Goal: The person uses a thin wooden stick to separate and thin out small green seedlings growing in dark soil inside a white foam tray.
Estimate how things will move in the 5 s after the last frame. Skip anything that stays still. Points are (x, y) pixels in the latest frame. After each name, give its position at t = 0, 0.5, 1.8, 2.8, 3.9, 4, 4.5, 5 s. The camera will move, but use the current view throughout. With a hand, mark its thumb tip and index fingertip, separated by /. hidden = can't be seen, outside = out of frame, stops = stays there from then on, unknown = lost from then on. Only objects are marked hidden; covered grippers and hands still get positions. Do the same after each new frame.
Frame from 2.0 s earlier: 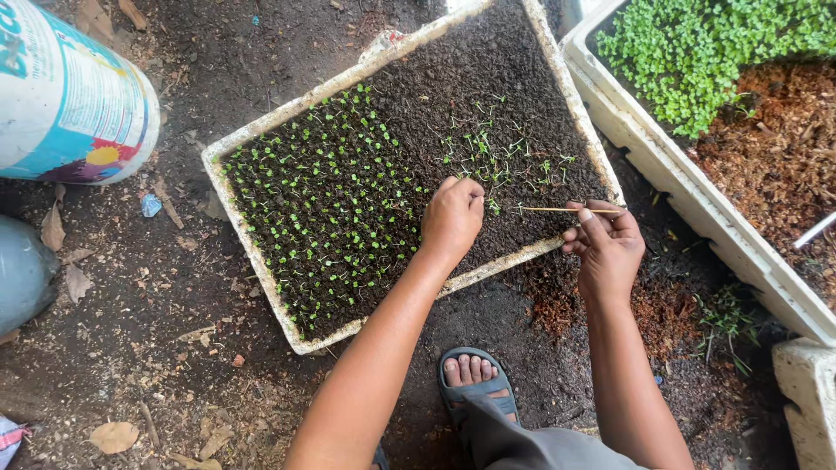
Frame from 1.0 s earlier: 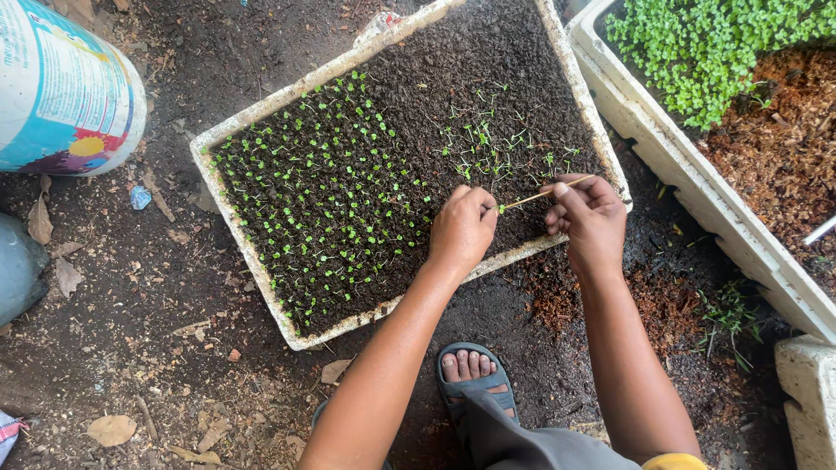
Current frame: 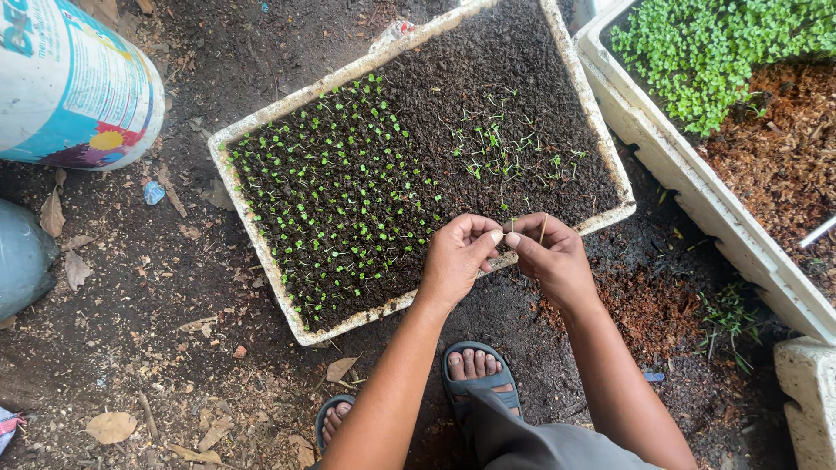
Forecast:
thin wooden stick: (543, 230) (610, 213) (535, 256) (398, 281) (387, 281) (386, 281) (384, 281) (370, 297)
small green seedling: (509, 228) (508, 232) (462, 263) hidden (362, 293) (363, 295) hidden hidden
left hand: (499, 236)/(500, 230) (507, 235)/(494, 207) (448, 264)/(450, 269) (355, 311)/(355, 317) (349, 287)/(350, 300) (351, 287)/(351, 298) (351, 288)/(354, 299) (343, 265)/(346, 273)
right hand: (511, 238)/(511, 230) (570, 204)/(575, 195) (502, 272)/(505, 263) (405, 278)/(402, 269) (392, 277)/(389, 269) (391, 278)/(389, 270) (390, 278)/(387, 271) (373, 298)/(368, 295)

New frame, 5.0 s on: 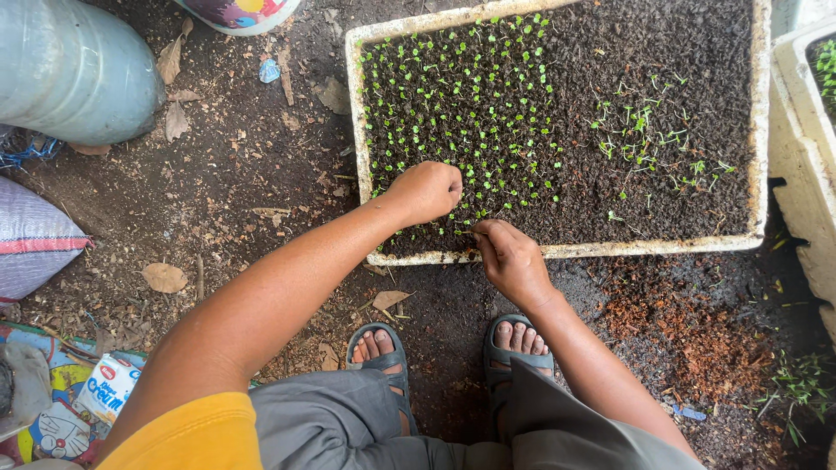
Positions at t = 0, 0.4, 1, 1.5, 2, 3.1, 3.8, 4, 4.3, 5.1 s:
thin wooden stick: (473, 234) (545, 234) (722, 230) (712, 217) (705, 216) (639, 249) (540, 214) (519, 208) (503, 208) (502, 211)
small green seedling: hidden hidden hidden hidden hidden (581, 228) (459, 215) (462, 225) (465, 224) hidden
left hand: (453, 195)/(453, 204) (475, 179)/(460, 189) (623, 195)/(628, 193) (642, 191)/(661, 195) (646, 194)/(658, 198) (567, 223)/(574, 222) (456, 213)/(461, 220) (457, 227)/(460, 231) (460, 222)/(463, 229) (463, 218)/(469, 223)
right hand: (476, 236)/(472, 231) (552, 242)/(551, 234) (744, 235)/(751, 236) (736, 219)/(742, 216) (723, 216)/(729, 214) (598, 248)/(606, 237) (549, 213)/(542, 198) (524, 205)/(530, 192) (507, 206)/(512, 197) (507, 209)/(511, 200)

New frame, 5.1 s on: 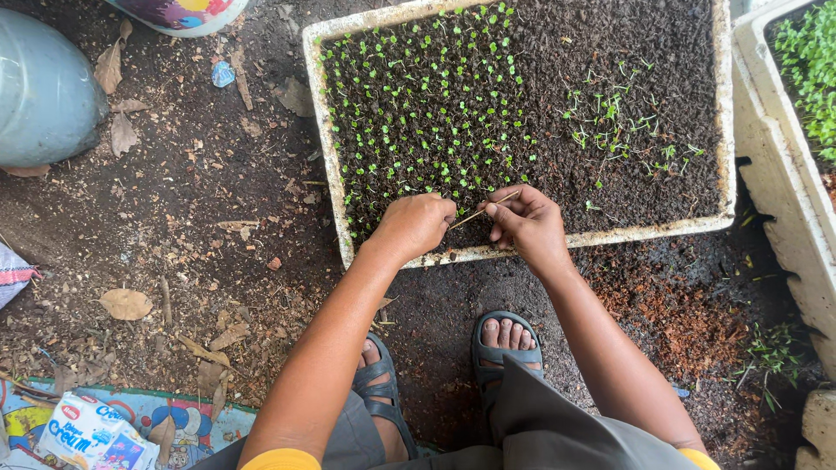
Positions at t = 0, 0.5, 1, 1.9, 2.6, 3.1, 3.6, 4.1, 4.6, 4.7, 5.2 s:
thin wooden stick: (483, 210) (479, 215) (522, 223) (686, 205) (691, 237) (626, 241) (675, 224) (610, 231) (518, 210) (511, 210) (503, 208)
small green seedling: (592, 206) (592, 206) (592, 206) hidden (616, 211) (594, 233) (577, 237) (482, 190) hidden hidden hidden
left hand: (444, 220)/(450, 225) (445, 217)/(454, 218) (470, 194)/(466, 207) (587, 201)/(595, 205) (608, 207)/(608, 203) (585, 230)/(581, 226) (572, 234)/(568, 230) (467, 186)/(473, 189) (459, 227)/(464, 232) (457, 223)/(461, 230) (460, 211)/(460, 223)
right hand: (488, 208)/(492, 198) (481, 215)/(481, 207) (528, 220)/(536, 217) (699, 200)/(704, 199) (661, 233)/(660, 222) (589, 240)/(596, 228) (645, 214)/(641, 207) (616, 215)/(596, 231) (525, 207)/(529, 196) (517, 206)/(521, 196) (507, 206)/(509, 196)

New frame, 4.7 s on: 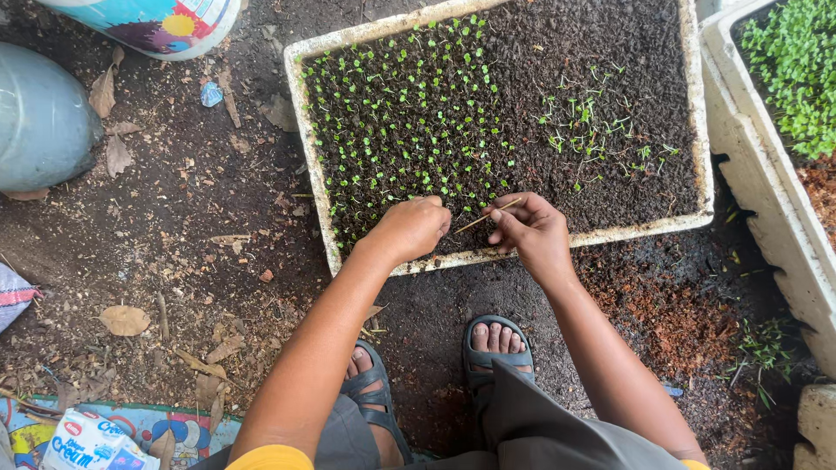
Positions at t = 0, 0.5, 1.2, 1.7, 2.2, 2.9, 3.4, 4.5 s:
thin wooden stick: (487, 217) (480, 215) (472, 216) (481, 217) (656, 218) (657, 191) (645, 190) (497, 205)
small green seedling: hidden hidden hidden hidden hidden hidden (574, 172) (463, 213)
left hand: (437, 231)/(441, 238) (440, 220)/(441, 231) (443, 221)/(447, 230) (444, 192)/(439, 203) (530, 209)/(535, 204) (602, 167)/(616, 174) (558, 164)/(564, 158) (452, 220)/(458, 227)
right hand: (492, 213)/(496, 203) (484, 213)/(486, 203) (475, 219)/(473, 211) (475, 224)/(477, 217) (673, 221)/(677, 217) (668, 194)/(671, 190) (665, 193)/(667, 189) (505, 201)/(506, 195)

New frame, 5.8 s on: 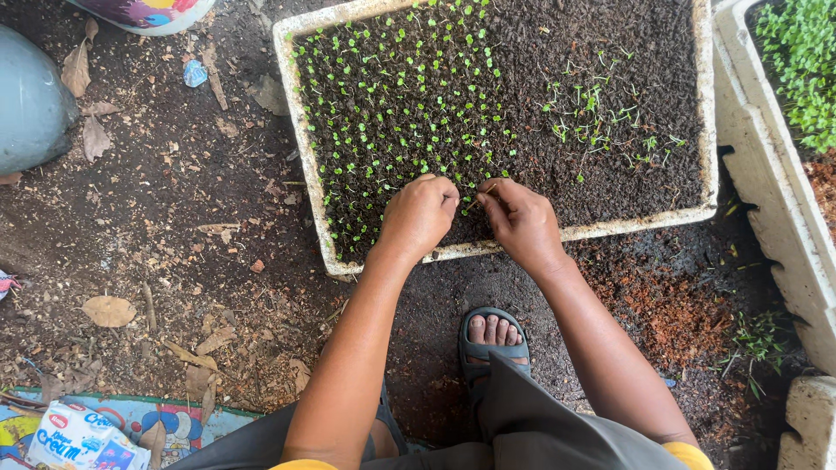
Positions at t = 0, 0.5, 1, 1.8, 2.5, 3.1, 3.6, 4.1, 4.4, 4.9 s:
thin wooden stick: (486, 193) (486, 195) (660, 197) (642, 183) (675, 219) (691, 211) (688, 201) (635, 212) (641, 217) (639, 219)
small green seedling: (580, 178) (580, 178) (580, 178) (577, 179) (526, 272) stops
small green seedling: hidden hidden (559, 132) (559, 132) (559, 132) (563, 128) (565, 173) (578, 209) (582, 215) (590, 220)
left hand: (451, 200)/(455, 202) (441, 192)/(442, 194) (513, 196)/(520, 189) (555, 181)/(562, 172) (548, 156)/(546, 147) (560, 141)/(555, 142) (571, 177)/(566, 178) (579, 214)/(578, 209) (583, 222)/(579, 193) (595, 230)/(605, 188)
right hand: (481, 197)/(481, 193) (483, 200)/(487, 197) (676, 202)/(684, 200) (654, 183)/(658, 180) (685, 213)/(682, 212) (689, 208)/(682, 204) (683, 199)/(675, 184) (585, 219)/(585, 195) (592, 216)/(600, 204) (591, 221)/(601, 214)

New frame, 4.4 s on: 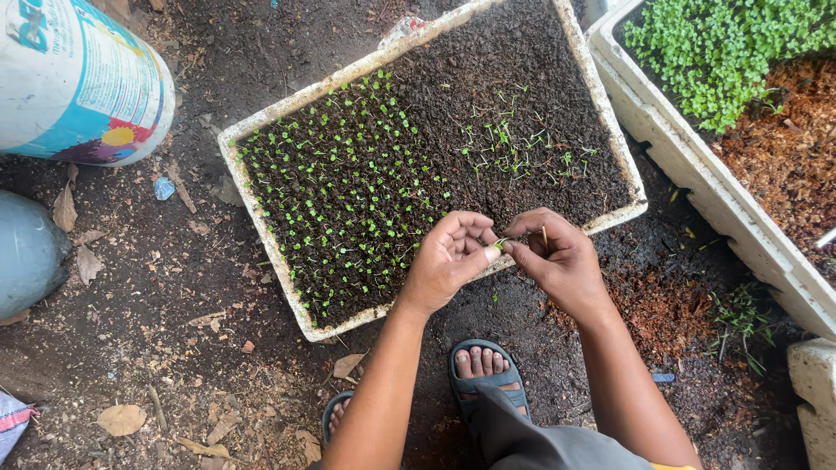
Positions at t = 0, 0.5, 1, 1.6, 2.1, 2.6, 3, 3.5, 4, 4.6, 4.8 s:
thin wooden stick: (545, 238) (548, 238) (564, 228) (545, 238) (533, 253) (574, 251) (541, 254) (463, 234) (449, 234) stops
small green seedling: (500, 244) (509, 247) (521, 241) (497, 250) (488, 262) (458, 261) (375, 246) (418, 249) hidden hidden hidden
left hand: (497, 252)/(490, 226) (507, 258)/(506, 219) (494, 250)/(496, 244) (490, 253)/(489, 246) (488, 274)/(487, 254) (453, 264)/(459, 257) (368, 251)/(377, 245) (409, 252)/(418, 251) stops
right hand: (504, 245)/(506, 233) (508, 248)/(515, 240) (523, 240)/(528, 235) (511, 254)/(503, 215) (498, 265)/(503, 255) (539, 257)/(554, 235) (546, 232)/(522, 243) (467, 229)/(468, 217) (453, 232)/(453, 221) stops

